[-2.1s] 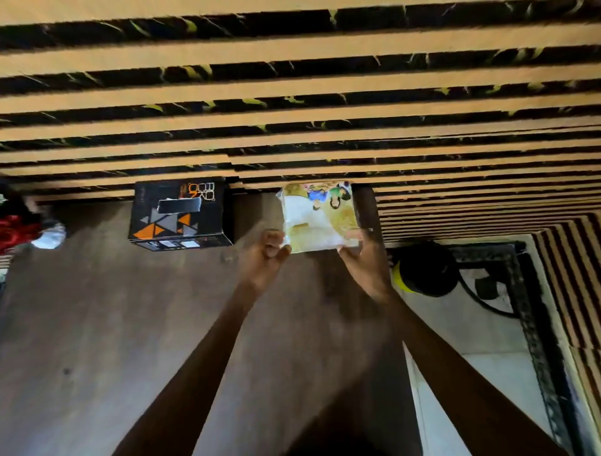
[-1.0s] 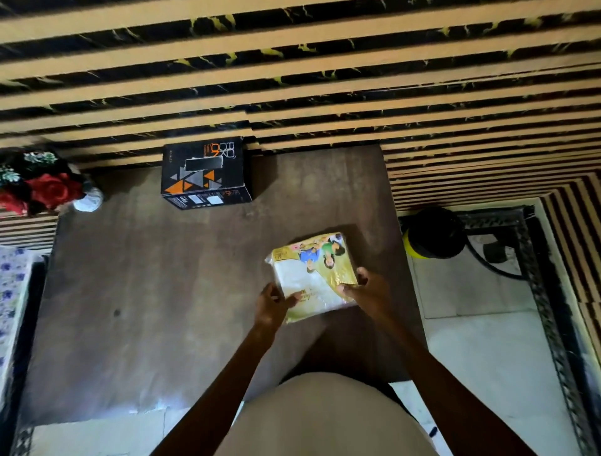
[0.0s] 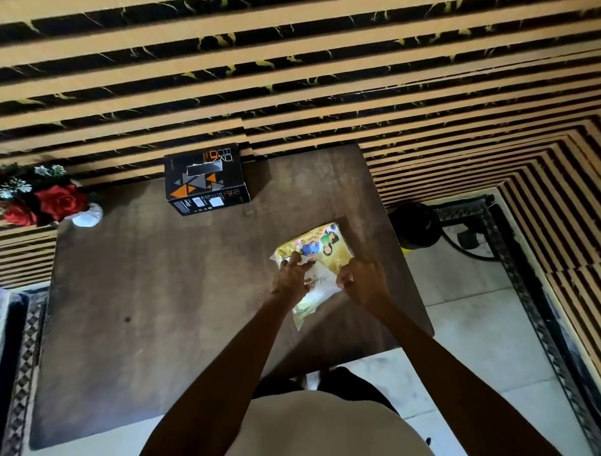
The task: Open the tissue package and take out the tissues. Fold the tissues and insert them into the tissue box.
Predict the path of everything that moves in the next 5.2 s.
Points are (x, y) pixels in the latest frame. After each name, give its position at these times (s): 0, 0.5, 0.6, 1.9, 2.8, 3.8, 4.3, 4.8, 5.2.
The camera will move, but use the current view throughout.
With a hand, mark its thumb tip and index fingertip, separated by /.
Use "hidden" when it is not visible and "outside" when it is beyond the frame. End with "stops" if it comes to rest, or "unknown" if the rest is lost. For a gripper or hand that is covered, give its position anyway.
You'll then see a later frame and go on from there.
yellow and clear plastic tissue package: (314, 267) (316, 262) (317, 261) (322, 260) (316, 256) (315, 257) (315, 258) (331, 242) (332, 233)
stack of white tissues with orange print: hidden hidden hidden hidden (324, 258) (356, 268) (398, 242) (356, 305) (359, 300)
left hand: (312, 287)/(311, 259) (325, 304)/(323, 299) (328, 302)/(323, 296) (334, 280)/(336, 280) (340, 298)/(333, 273) unknown
right hand: (341, 281)/(341, 279) (364, 292)/(361, 294) (370, 295)/(365, 292) (349, 313)/(351, 310) (350, 282)/(342, 285) (369, 266)/(369, 257) (415, 245)/(405, 238) (367, 300)/(363, 276) (372, 298)/(370, 285)

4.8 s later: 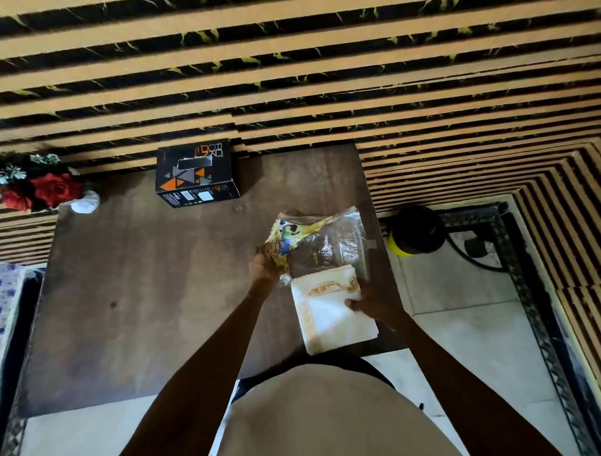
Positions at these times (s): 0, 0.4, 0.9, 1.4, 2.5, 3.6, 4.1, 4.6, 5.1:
black box with orange triangles: (196, 173) (196, 173) (196, 173) (196, 173) (198, 272) (192, 302) (191, 300) (192, 299) (188, 303)
left hand: (285, 267)/(269, 250) (295, 265)/(276, 241) (284, 265)/(290, 261) (190, 206)/(190, 200) (166, 304)/(154, 285) (216, 337)/(204, 273) (214, 333)/(203, 271) (234, 310)/(237, 281) (243, 309)/(242, 274)
right hand: (343, 304)/(343, 280) (349, 302)/(349, 290) (340, 262)/(338, 257) (236, 194)/(236, 191) (217, 301)/(238, 271) (229, 333)/(223, 262) (224, 315)/(231, 263) (262, 282)/(269, 274) (344, 291)/(367, 282)

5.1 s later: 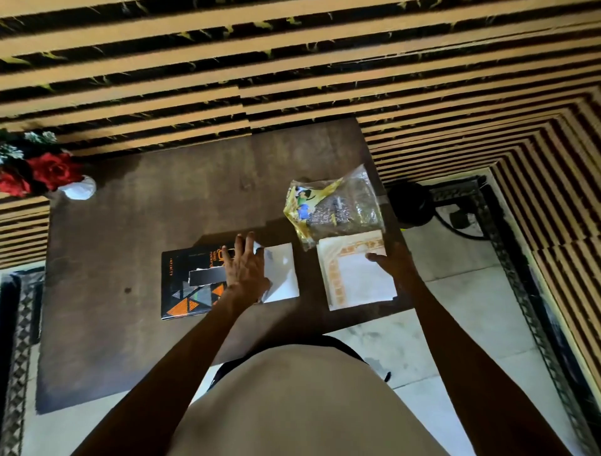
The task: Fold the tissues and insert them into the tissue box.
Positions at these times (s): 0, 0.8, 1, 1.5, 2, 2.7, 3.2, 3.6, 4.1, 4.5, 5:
stack of white tissues with orange print: (357, 270) (332, 264) (307, 242) (303, 265) (291, 267) (284, 270) (282, 269) (285, 266) (281, 272) stops
left hand: (269, 280)/(263, 247) (275, 298)/(260, 238) (278, 301)/(259, 238) (265, 287)/(261, 234) (261, 285)/(258, 235) (249, 300)/(234, 238) (249, 301)/(254, 264) (248, 301)/(253, 260) (252, 266)/(254, 269) (254, 289)/(257, 260) (263, 312)/(257, 299)
right hand: (363, 256)/(381, 248) (347, 259)/(342, 236) (325, 247)/(319, 236) (316, 260)/(315, 241) (309, 266)/(307, 251) (302, 262)/(302, 243) (295, 263)/(296, 248) (304, 265)/(300, 260) (294, 269)/(297, 257) (284, 268)/(288, 263) (283, 268)/(286, 264)

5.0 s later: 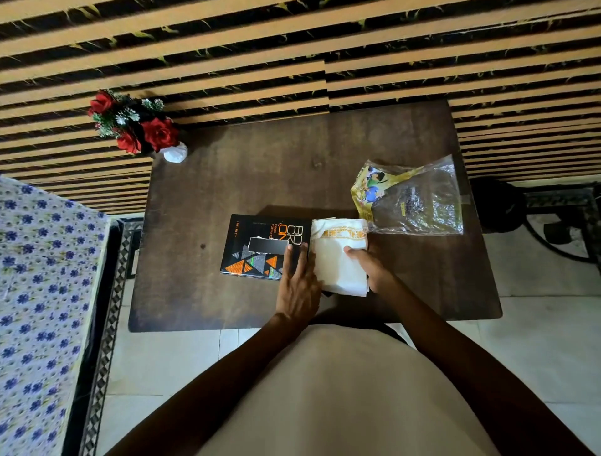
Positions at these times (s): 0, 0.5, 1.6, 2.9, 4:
stack of white tissues with orange print: (339, 256) (340, 255) (334, 255) (326, 255) (322, 255)
left hand: (318, 288)/(313, 275) (315, 269)/(316, 234) (290, 295)/(306, 231) (292, 291)/(304, 227) (291, 289)/(304, 226)
right hand: (343, 250)/(346, 247) (343, 251)/(346, 250) (341, 256)/(338, 245) (328, 249)/(319, 247) (313, 256)/(312, 251)

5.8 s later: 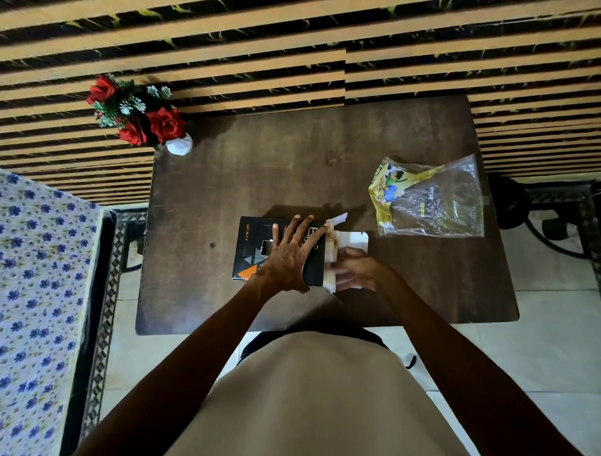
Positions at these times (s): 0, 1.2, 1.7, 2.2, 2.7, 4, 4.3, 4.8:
stack of white tissues with orange print: (331, 260) (266, 248) (267, 246) (273, 247) (279, 248) (281, 249) hidden hidden
left hand: (312, 293)/(321, 223) (309, 291)/(322, 225) (308, 292)/(323, 225) (320, 280)/(307, 217) (276, 262)/(238, 229) (276, 258)/(248, 220) (301, 247)/(286, 214) (304, 250)/(290, 215)
right hand: (325, 269)/(326, 259) (311, 270)/(321, 251) (305, 268)/(318, 256) (321, 271)/(327, 254) (332, 266)/(322, 252) (338, 263)/(320, 253) (359, 281)/(325, 270) (360, 266)/(334, 249)

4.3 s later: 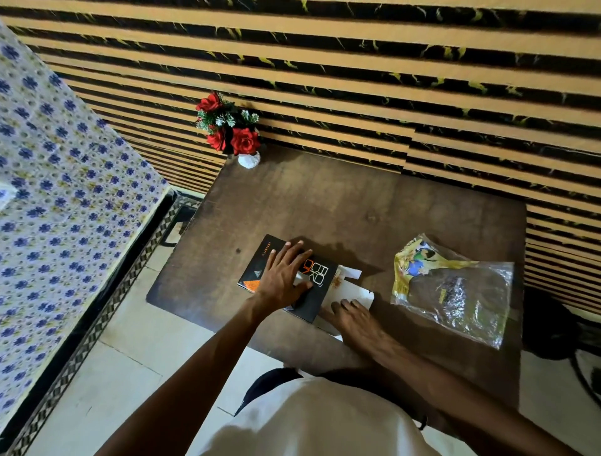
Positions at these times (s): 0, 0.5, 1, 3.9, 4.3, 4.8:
left hand: (311, 283)/(309, 248) (312, 287)/(312, 251) (312, 288)/(312, 252) (281, 281)/(270, 251) (303, 302)/(293, 254) (277, 320)/(301, 260)
right hand: (353, 338)/(325, 315) (359, 325)/(341, 298) (364, 324)/(332, 298) (302, 310)/(301, 291) (316, 302)/(333, 289) (312, 299)/(319, 297)

